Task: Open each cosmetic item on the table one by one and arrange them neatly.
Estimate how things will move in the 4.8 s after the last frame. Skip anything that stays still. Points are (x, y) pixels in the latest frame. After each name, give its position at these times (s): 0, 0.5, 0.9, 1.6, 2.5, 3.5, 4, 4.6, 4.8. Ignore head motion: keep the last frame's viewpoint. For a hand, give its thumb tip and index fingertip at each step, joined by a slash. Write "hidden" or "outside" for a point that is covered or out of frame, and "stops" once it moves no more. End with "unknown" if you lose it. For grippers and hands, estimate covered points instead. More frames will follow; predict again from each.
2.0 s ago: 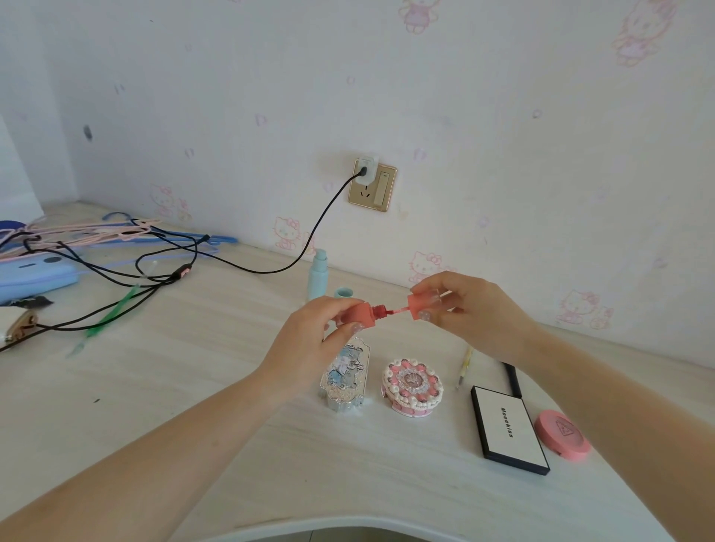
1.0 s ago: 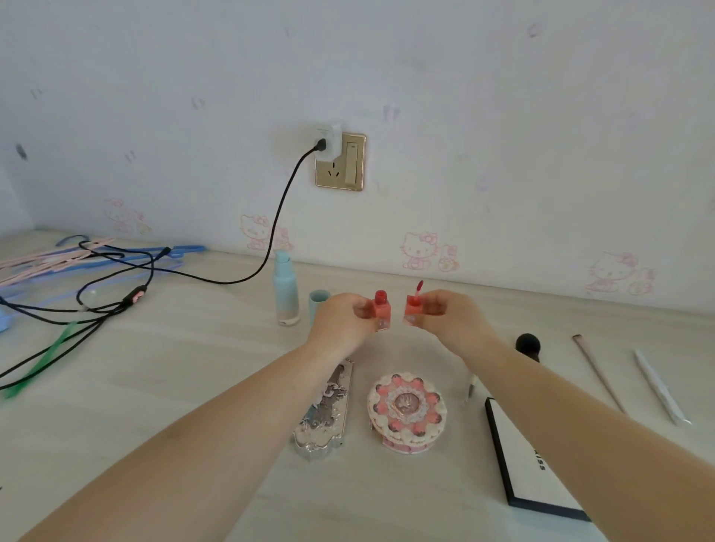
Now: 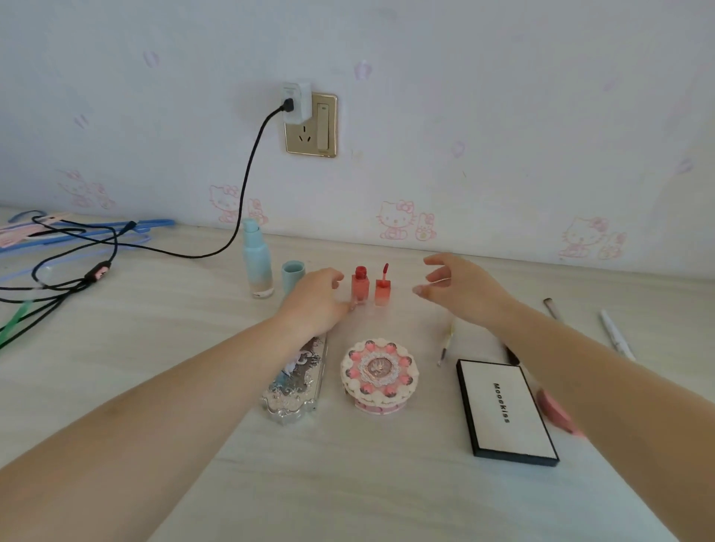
thin yellow brow brush: (447, 341) (447, 341) (453, 331) (442, 350) (248, 417) (218, 310) (226, 314) (234, 319) (234, 319)
left hand: (355, 302)/(341, 274) (448, 331)/(441, 320) (443, 338)/(437, 334) (436, 347)/(430, 353) (262, 397)/(265, 400) (197, 304)/(218, 299) (205, 312)/(223, 301) (203, 310)/(219, 286) (238, 310)/(254, 286)
right hand: (411, 286)/(422, 261) (476, 320)/(449, 309) (461, 326)/(439, 322) (443, 346)/(441, 343) (323, 391)/(289, 384) (249, 313)/(242, 310) (255, 317)/(250, 310) (269, 310)/(265, 290) (310, 308)/(303, 286)

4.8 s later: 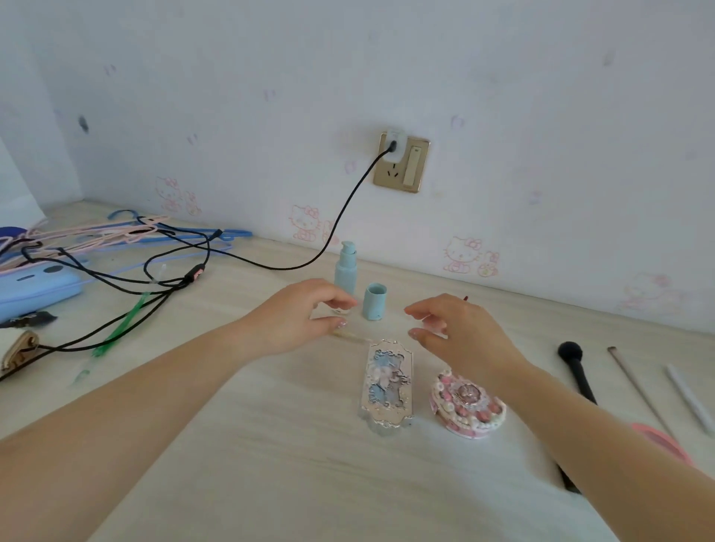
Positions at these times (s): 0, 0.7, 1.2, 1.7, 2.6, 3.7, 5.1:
black powder brush: (580, 373) (580, 373) (578, 367) (591, 367) (309, 349) (324, 346) (324, 346)
left hand: (343, 322)/(358, 303) (572, 369)/(573, 344) (570, 361)/(581, 352) (579, 372)/(577, 356) (288, 355)/(290, 345) (360, 325)/(361, 295) (630, 382)/(626, 379)
right hand: (411, 329)/(402, 308) (621, 370)/(610, 358) (586, 383)/(579, 374) (617, 382)/(608, 378) (341, 356)/(342, 348) (407, 324)/(410, 302) (679, 412)/(658, 388)

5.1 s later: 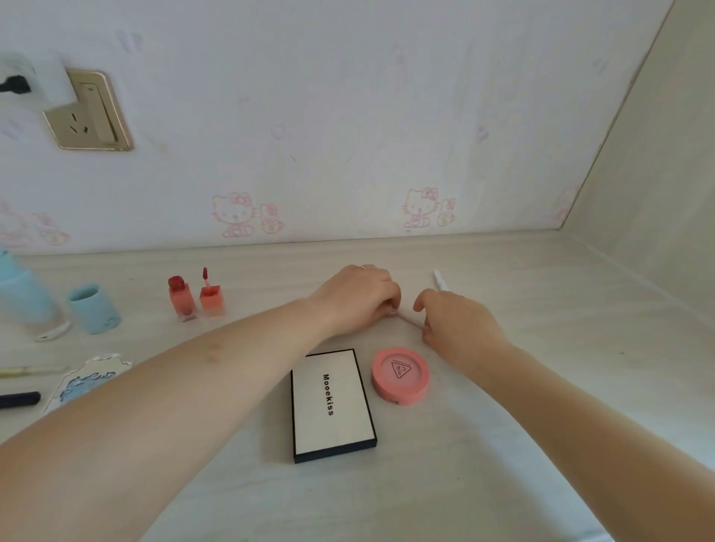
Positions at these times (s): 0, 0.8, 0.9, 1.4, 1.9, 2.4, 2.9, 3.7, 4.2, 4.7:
slim pink eyeshadow brush: (410, 320) (244, 324) (172, 341) outside outside outside outside stops
silver mascara tube: (440, 280) (440, 280) (440, 280) (440, 280) (440, 280) (440, 280) (440, 280) (440, 280) (442, 300) (391, 309)
left hand: (394, 304)/(395, 301) (227, 320)/(224, 315) (153, 330)/(150, 320) outside outside outside (18, 350)/(17, 342) (421, 305)/(435, 281) (447, 300)/(447, 291) (405, 321)/(406, 312)
right hand: (431, 318)/(419, 301) (333, 304)/(322, 299) (284, 317)/(273, 310) (43, 396)/(38, 386) (1, 421)/(26, 412) outside/(19, 407) (110, 357)/(93, 333) (472, 326)/(475, 306) (459, 315)/(460, 310) (448, 321)/(447, 317)

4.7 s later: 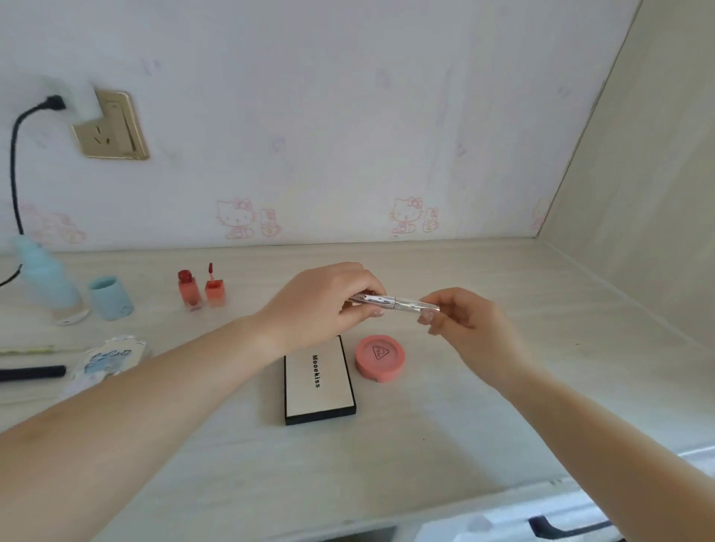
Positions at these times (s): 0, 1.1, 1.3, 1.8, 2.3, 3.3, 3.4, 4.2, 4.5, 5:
silver mascara tube: (372, 300) outside outside outside outside outside outside outside stops
silver mascara wand cap: (417, 306) (13, 414) outside outside outside (2, 424) (4, 428) hidden hidden hidden
ornate silver eyeshadow palette: (107, 364) (107, 364) (107, 364) (107, 364) (107, 364) (107, 364) (107, 364) (107, 364) (107, 364) (106, 379)
left hand: (382, 308)/(383, 301) outside/(14, 387) outside outside outside outside outside outside/(23, 369) (73, 441)/(83, 374) (77, 421)/(97, 383)
right hand: (419, 309)/(418, 305) (1, 357)/(65, 439) outside outside outside outside outside/(1, 416) (51, 432)/(101, 333) (17, 482)/(93, 364) (62, 433)/(92, 364)

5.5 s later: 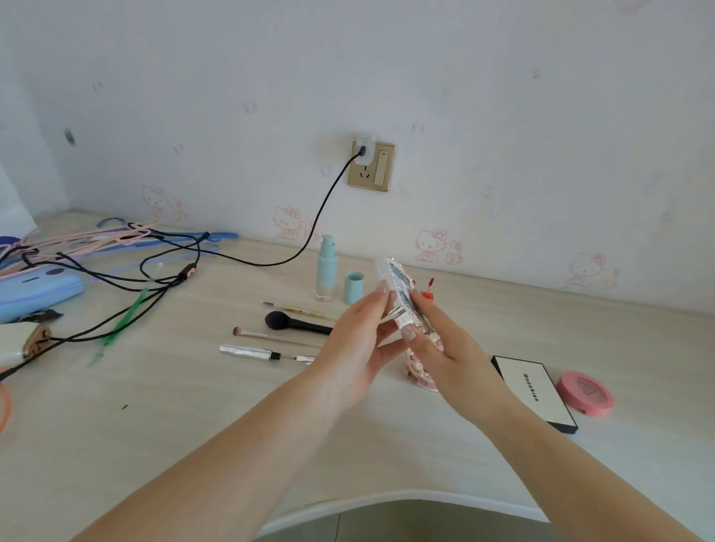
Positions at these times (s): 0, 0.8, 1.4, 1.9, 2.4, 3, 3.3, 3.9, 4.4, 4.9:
ornate silver eyeshadow palette: (404, 302) (562, 305) (545, 305) (504, 297) (494, 310) (500, 308) stops
round pink cake-shaped compact: (421, 373) (421, 373) (421, 373) (421, 373) (421, 373) (421, 373) (421, 373) (445, 334) (471, 320) (507, 331)
left hand: (391, 285)/(419, 291) (540, 303)/(572, 302) (506, 304)/(530, 304) (465, 300)/(483, 295) (469, 302)/(476, 299) (457, 298)/(466, 299) (435, 348)/(431, 315) (448, 354)/(437, 298) (443, 287)/(497, 304) (475, 300)/(540, 320)
right hand: (401, 326)/(404, 284) (536, 306)/(522, 297) (579, 285)/(549, 305) (527, 290)/(518, 295) (517, 303)/(506, 307) (540, 281)/(529, 280) (474, 328)/(469, 295) (440, 342)/(440, 311) (469, 335)/(466, 287) (491, 338)/(492, 288)

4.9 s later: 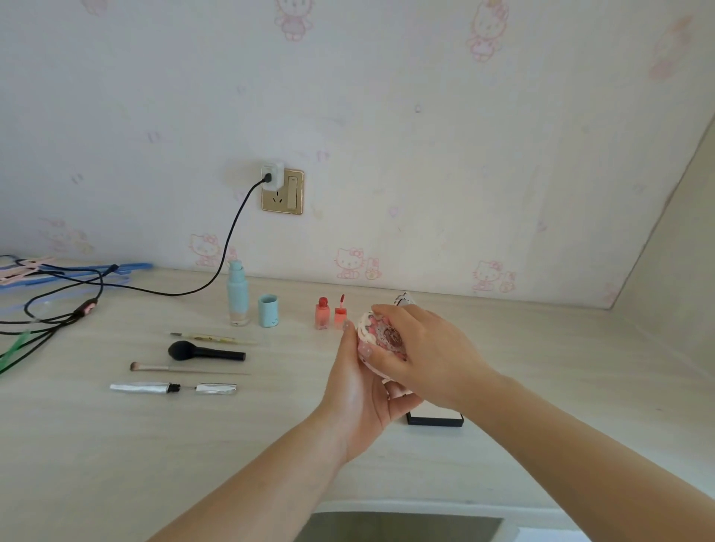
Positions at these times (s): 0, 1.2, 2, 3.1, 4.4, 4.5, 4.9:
round pink cake-shaped compact: (381, 339) (474, 343) (486, 326) (486, 331) (472, 338) stops
black and white rectangular palette: (433, 415) (433, 415) (433, 415) (433, 415) (422, 362) (415, 359) (379, 367)
left hand: (352, 313)/(414, 326) (446, 340)/(452, 338) (472, 335)/(469, 333) (468, 337)/(466, 341) (421, 373)/(420, 341) (410, 372)/(418, 355) (376, 362)/(388, 349)
right hand: (359, 346)/(369, 300) (531, 304)/(505, 327) (528, 300)/(510, 315) (545, 306)/(526, 323) (412, 397)/(422, 368) (406, 396)/(416, 370) (375, 408)/(375, 366)

